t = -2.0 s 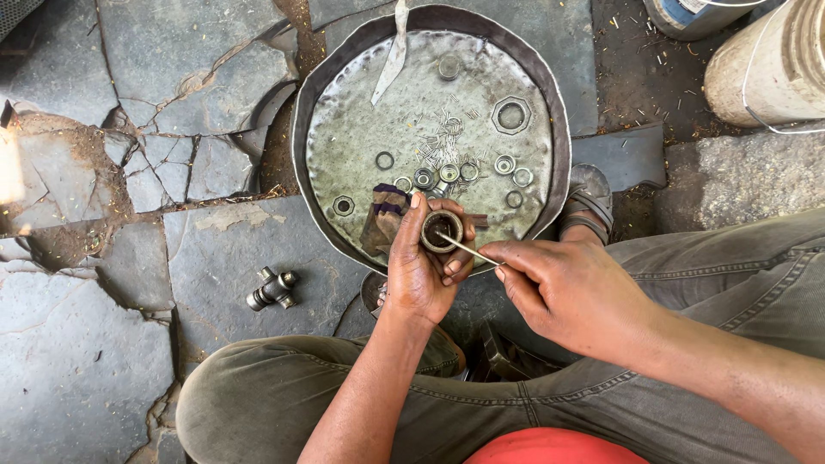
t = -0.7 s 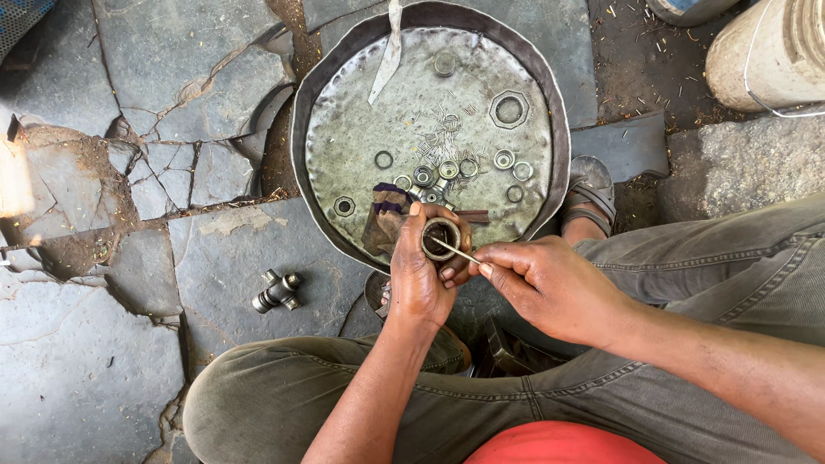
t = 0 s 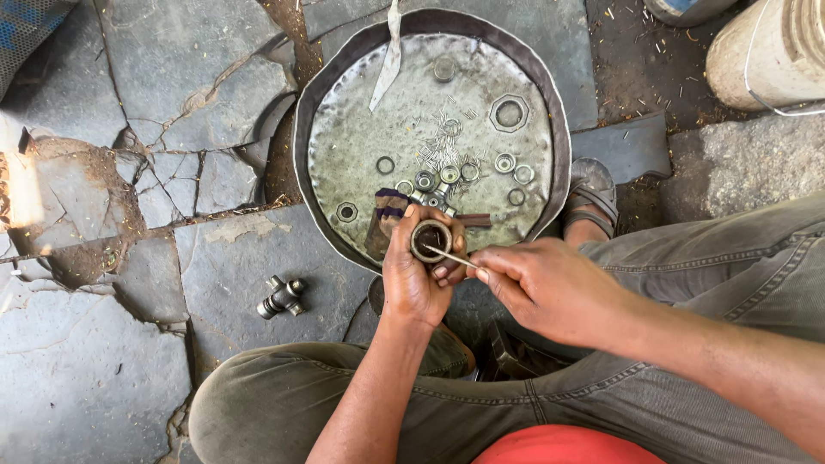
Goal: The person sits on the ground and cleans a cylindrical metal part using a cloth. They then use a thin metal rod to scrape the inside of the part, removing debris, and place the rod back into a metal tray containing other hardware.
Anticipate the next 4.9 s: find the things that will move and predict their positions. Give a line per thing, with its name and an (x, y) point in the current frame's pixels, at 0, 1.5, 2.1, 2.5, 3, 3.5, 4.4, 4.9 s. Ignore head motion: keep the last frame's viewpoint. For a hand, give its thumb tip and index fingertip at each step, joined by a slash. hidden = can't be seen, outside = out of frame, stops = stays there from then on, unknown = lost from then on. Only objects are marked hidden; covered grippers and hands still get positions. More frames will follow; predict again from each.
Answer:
cylindrical metal bearing cup: (431, 241) (433, 242) (436, 250) (440, 257) (432, 243) (435, 246) (433, 250) (430, 244)
left hand: (409, 207)/(442, 220) (407, 206)/(443, 223) (416, 212)/(448, 231) (426, 215)/(452, 239) (410, 207)/(442, 224) (413, 210)/(445, 225) (413, 214)/(444, 229) (405, 211)/(437, 224)
right hand: (476, 278)/(472, 270) (489, 277)/(479, 255) (483, 277)/(472, 262) (492, 282)/(479, 264) (490, 277)/(476, 262) (484, 273)/(470, 263) (490, 281)/(478, 262) (496, 290)/(480, 264)

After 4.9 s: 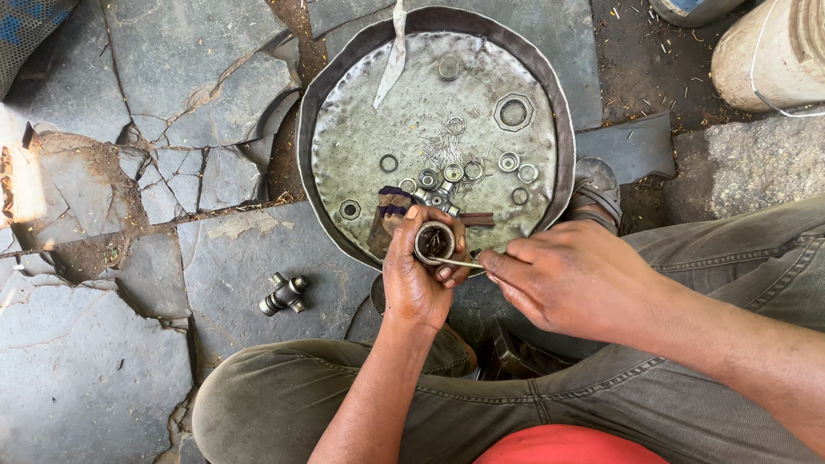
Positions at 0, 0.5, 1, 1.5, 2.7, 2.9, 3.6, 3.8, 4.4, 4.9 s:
left hand: (410, 209)/(441, 223) (408, 209)/(443, 221) (414, 214)/(447, 224) (428, 217)/(457, 236) (410, 212)/(442, 217) (408, 213)/(441, 217) (414, 216)/(444, 226) (412, 213)/(440, 223) (408, 215)/(437, 221) (412, 218)/(442, 227)
right hand: (500, 289)/(485, 263) (483, 272)/(475, 259) (482, 275)/(473, 272) (493, 284)/(483, 264) (477, 270)/(470, 271) (478, 269)/(475, 271) (477, 275)/(479, 268) (477, 276)/(473, 266) (474, 271)/(470, 268) (479, 275)/(479, 270)

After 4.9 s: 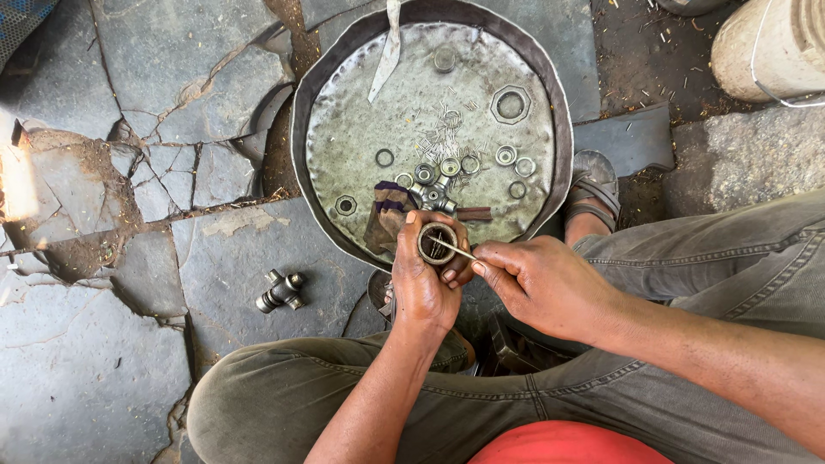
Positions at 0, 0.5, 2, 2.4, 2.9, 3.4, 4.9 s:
right hand: (478, 273)/(477, 268) (490, 278)/(481, 262) (476, 276)/(480, 271) (487, 278)/(485, 268) (474, 266)/(472, 267) (475, 268)/(467, 268) (490, 267)/(483, 252)

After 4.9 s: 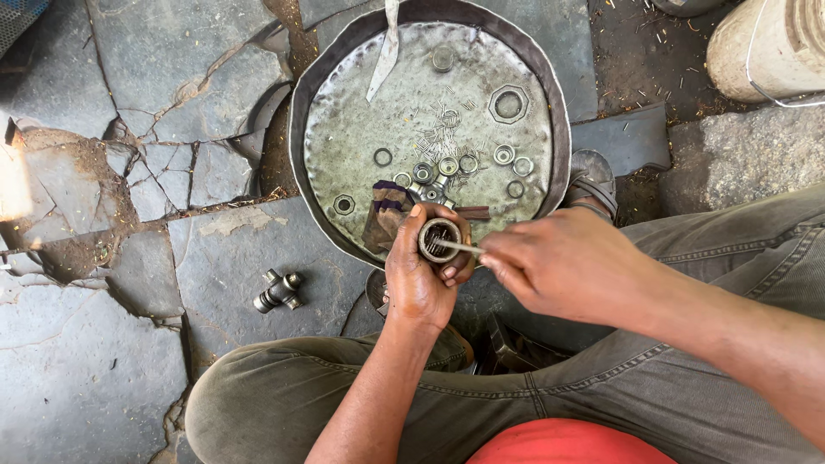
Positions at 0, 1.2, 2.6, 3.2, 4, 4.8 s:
cylindrical metal bearing cup: (440, 240) (458, 245) (430, 228) (437, 217) (461, 265) (506, 219)
thin metal rod: (462, 247) (486, 255) (458, 225) (483, 187) (463, 280) (523, 198)
left hand: (416, 210)/(447, 219) (449, 216)/(465, 226) (388, 202)/(430, 206) (401, 202)/(427, 180) (405, 206)/(472, 189) (473, 216)/(501, 188)
right hand: (490, 266)/(482, 251) (503, 274)/(506, 267) (514, 250)/(491, 215) (480, 245)/(476, 186) (490, 287)/(446, 260) (509, 250)/(488, 194)

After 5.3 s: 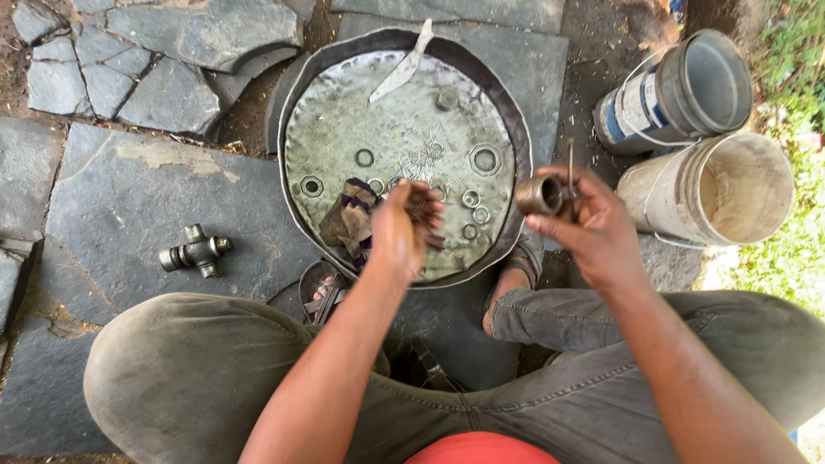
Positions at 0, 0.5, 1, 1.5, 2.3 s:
cylindrical metal bearing cup: (539, 196) (485, 209) (456, 233) stops
thin metal rod: (571, 170) (494, 197) (460, 224) (467, 227) (485, 234)
left hand: (402, 184)/(424, 190) (408, 154)/(424, 147) (415, 138)/(430, 133) (417, 136)/(436, 148) (431, 149)/(442, 143)
right hand: (533, 225)/(542, 176) (485, 230)/(489, 196) (454, 248)/(458, 222) (462, 243)/(465, 223) (476, 222)/(477, 220)

